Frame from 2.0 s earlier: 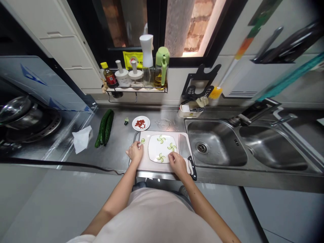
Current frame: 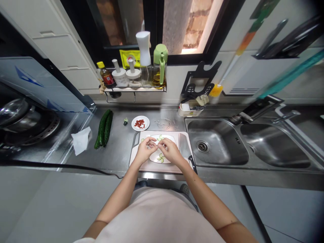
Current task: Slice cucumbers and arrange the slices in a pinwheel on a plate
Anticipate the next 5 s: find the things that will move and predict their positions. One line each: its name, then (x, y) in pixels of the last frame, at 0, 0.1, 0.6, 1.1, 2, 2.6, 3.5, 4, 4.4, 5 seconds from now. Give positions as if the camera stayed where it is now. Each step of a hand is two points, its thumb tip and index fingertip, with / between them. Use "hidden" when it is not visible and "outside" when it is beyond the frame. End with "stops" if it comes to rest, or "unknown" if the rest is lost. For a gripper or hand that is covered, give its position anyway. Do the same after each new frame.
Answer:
left hand: (159, 146)/(157, 141) (159, 146)/(157, 140) (155, 145)/(158, 154) (157, 143)/(157, 149) (158, 145)/(155, 145) (156, 145)/(154, 146) (152, 146)/(151, 147) (151, 146)/(151, 144) stops

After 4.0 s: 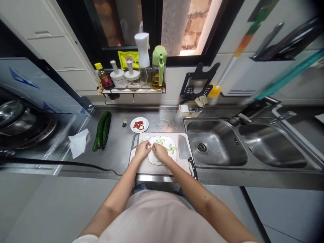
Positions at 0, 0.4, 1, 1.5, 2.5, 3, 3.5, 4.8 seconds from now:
right hand: (154, 148)/(153, 148) (154, 148)/(152, 147) (155, 149)/(153, 148) (154, 149)/(153, 148) (155, 149)/(153, 150) (163, 148)/(161, 147) (168, 153)/(165, 153) (166, 154)/(163, 153)

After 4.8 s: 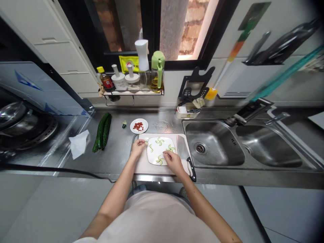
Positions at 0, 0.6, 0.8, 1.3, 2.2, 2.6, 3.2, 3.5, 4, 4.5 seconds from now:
thin cucumber slice: (146, 143) (156, 143) (156, 143) (157, 142) (156, 142) (155, 141) (155, 142) (155, 143) (154, 143) (152, 146)
left hand: (146, 143)/(145, 141) (156, 144)/(154, 142) (158, 145)/(156, 142) (151, 139)/(156, 147) (157, 143)/(153, 141) (157, 143)/(152, 138) (156, 143)/(152, 137) (155, 144)/(152, 139) (153, 145)/(151, 142) (149, 147)/(150, 146)
right hand: (165, 154)/(162, 153) (160, 142)/(158, 140) (158, 143)/(157, 143) (159, 141)/(159, 142) (158, 143)/(159, 145) (158, 143)/(158, 145) (157, 145)/(158, 147) (157, 144)/(158, 146) (157, 143)/(159, 146) (154, 145)/(156, 147)

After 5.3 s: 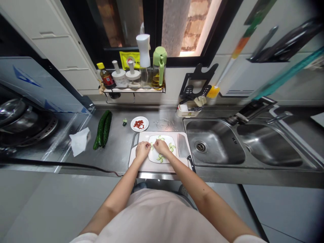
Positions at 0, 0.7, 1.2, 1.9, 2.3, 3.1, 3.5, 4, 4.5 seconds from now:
left hand: (149, 146)/(150, 146) (149, 146)/(150, 146) (150, 147)/(150, 145) (149, 147)/(150, 145) (149, 146)/(150, 145) (151, 145)/(148, 138) stops
right hand: (155, 144)/(155, 146) (155, 144)/(155, 144) (154, 145)/(155, 144) (154, 145)/(154, 145) (154, 144)/(155, 145) (163, 146)/(162, 148) (176, 147)/(173, 147) (173, 150)/(171, 148) (173, 150)/(171, 149)

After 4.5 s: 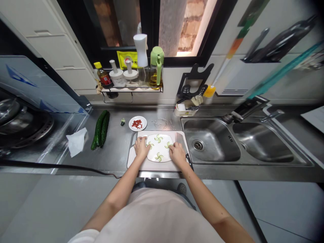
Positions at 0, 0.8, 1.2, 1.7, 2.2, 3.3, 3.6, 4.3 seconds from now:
small red chili piece: hidden hidden hidden hidden (136, 125) (145, 127) (151, 129) (157, 130)
left hand: (149, 144)/(146, 137) (139, 138)/(137, 134) (137, 131)/(135, 129) (137, 126)/(137, 124) (135, 126)/(136, 126) (146, 127)/(145, 127) (151, 129)/(150, 129) (158, 134)/(157, 130)
right hand: (171, 148)/(169, 148) (174, 151)/(171, 149) (173, 153)/(170, 151) (173, 152)/(171, 151) (173, 152)/(171, 151) (169, 143)/(166, 142) (164, 135)/(161, 135) (160, 133)/(158, 134)

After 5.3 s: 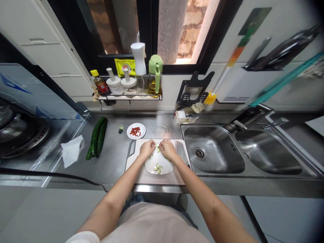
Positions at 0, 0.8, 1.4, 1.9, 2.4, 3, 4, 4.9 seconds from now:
right hand: (161, 146)/(160, 147) (159, 146)/(159, 148) (160, 146)/(159, 147) (161, 145)/(160, 145) (160, 146)/(160, 147) (162, 145)/(161, 145) (163, 165)/(163, 167) (164, 167)/(164, 170)

